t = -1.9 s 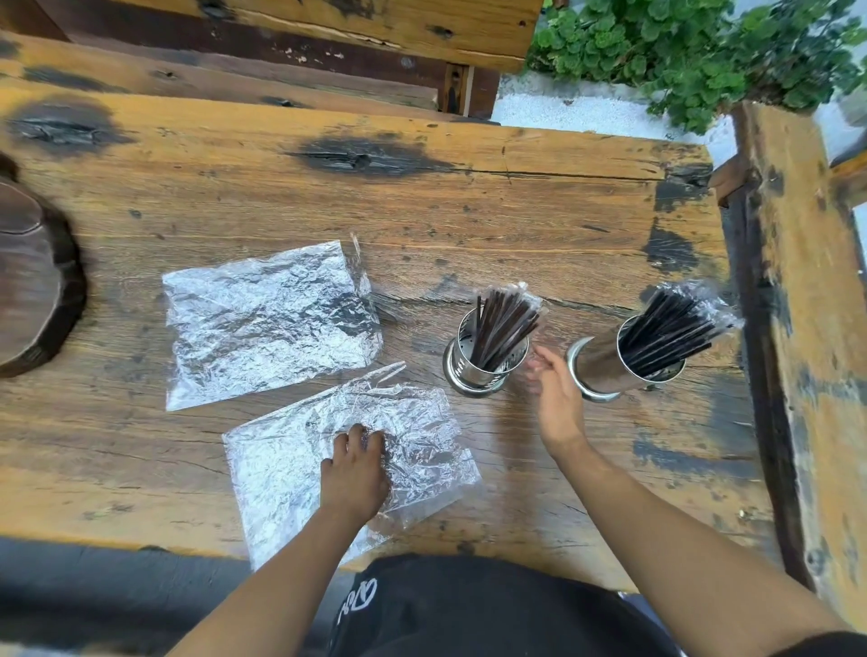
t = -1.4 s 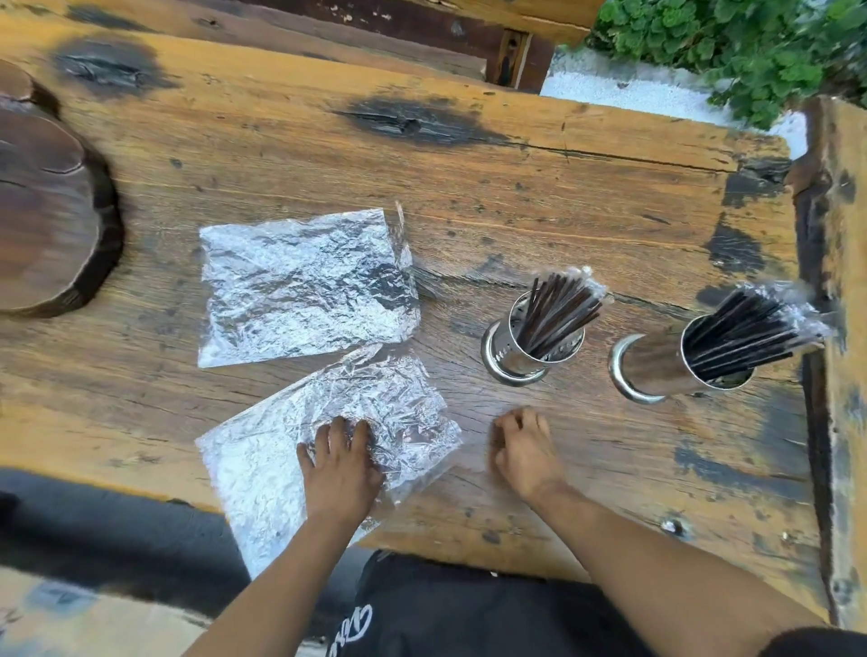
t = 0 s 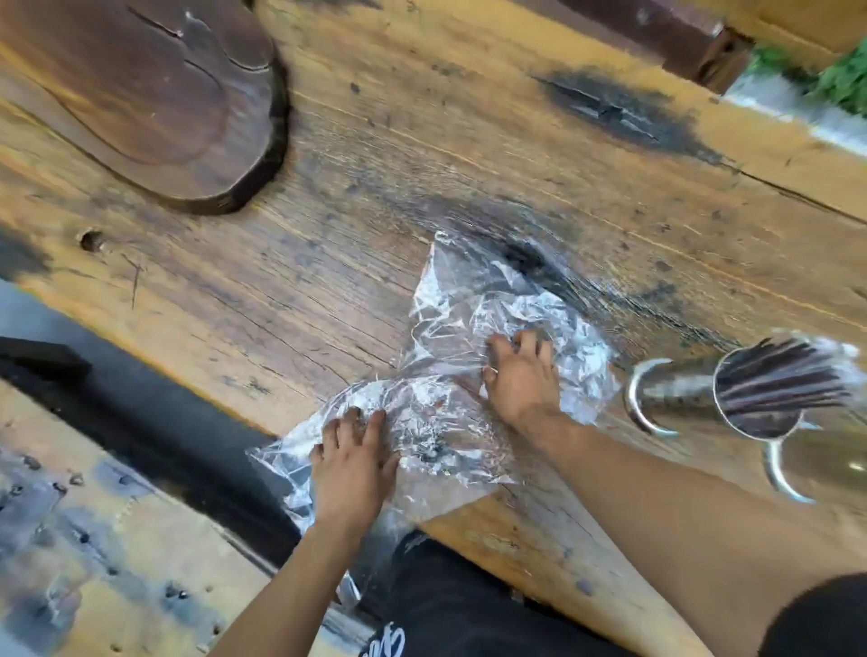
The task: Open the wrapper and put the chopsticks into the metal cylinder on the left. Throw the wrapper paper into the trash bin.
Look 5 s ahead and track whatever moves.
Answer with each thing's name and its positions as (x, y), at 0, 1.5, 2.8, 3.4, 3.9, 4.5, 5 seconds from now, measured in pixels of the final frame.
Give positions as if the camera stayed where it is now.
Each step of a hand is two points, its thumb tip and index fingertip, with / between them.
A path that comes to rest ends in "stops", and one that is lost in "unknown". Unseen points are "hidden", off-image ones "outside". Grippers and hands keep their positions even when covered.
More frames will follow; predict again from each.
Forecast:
clear plastic wrapper: (386, 454) outside outside outside (636, 627) (641, 632) (641, 632)
clear plastic wrapper: (501, 318) outside outside outside (618, 645) outside outside
left hand: (397, 451)/(375, 408) (768, 649)/(761, 634) outside outside (649, 621)/(646, 614) outside outside
right hand: (496, 371)/(495, 347) outside outside outside outside outside outside

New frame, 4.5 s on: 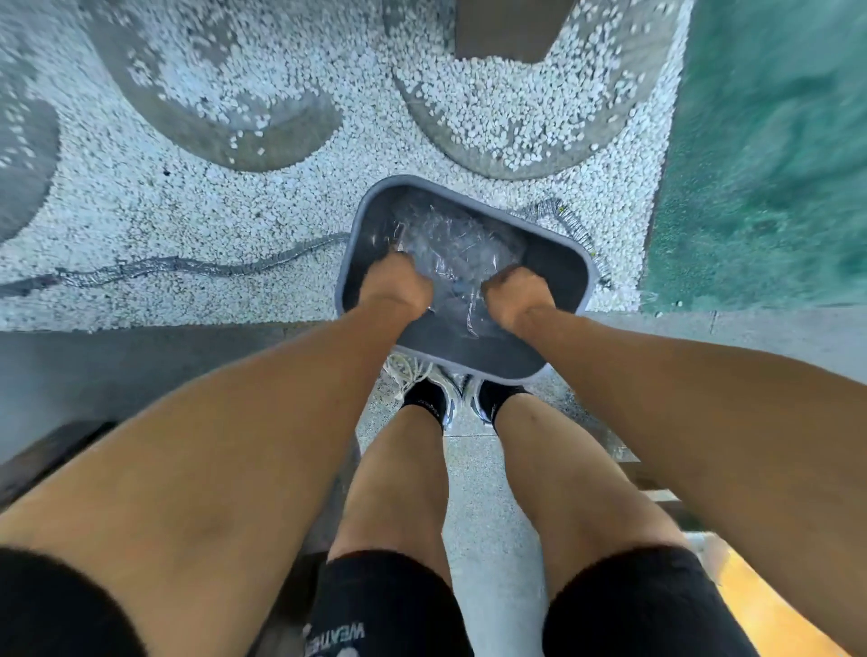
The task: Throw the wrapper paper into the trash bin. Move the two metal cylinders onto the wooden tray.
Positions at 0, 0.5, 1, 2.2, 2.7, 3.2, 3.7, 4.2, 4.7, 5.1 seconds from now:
left hand: (415, 278)/(409, 286) (391, 477)/(380, 495) outside outside outside outside outside outside outside outside
right hand: (497, 288)/(503, 294) (506, 459)/(511, 458) outside outside outside outside outside outside outside outside

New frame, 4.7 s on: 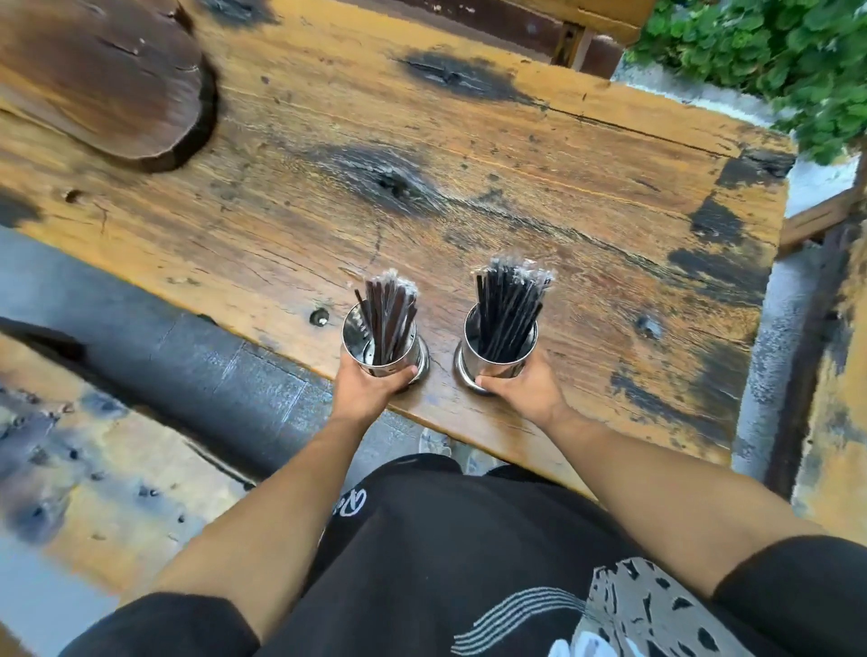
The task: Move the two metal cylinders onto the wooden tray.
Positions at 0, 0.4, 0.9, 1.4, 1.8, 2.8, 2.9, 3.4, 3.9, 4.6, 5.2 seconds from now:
perforated metal cylinder with brown chopsticks: (383, 345) (309, 406) (177, 428) (77, 428) (5, 380) outside outside outside outside outside outside
metal cylinder with black chopsticks: (494, 347) (417, 366) (265, 359) (141, 343) (56, 296) outside outside outside outside outside (15, 28)
left hand: (419, 373)/(383, 344) (352, 421)/(312, 406) (217, 432)/(189, 431) (121, 427)/(100, 431) (50, 379)/(29, 388) outside outside outside outside outside outside
right hand: (473, 381)/(502, 346) (406, 407)/(427, 364) (265, 396)/(285, 356) (159, 378)/(172, 345) (87, 331)/(94, 315) outside outside outside outside/(10, 92) outside/(41, 67) outside/(62, 59)

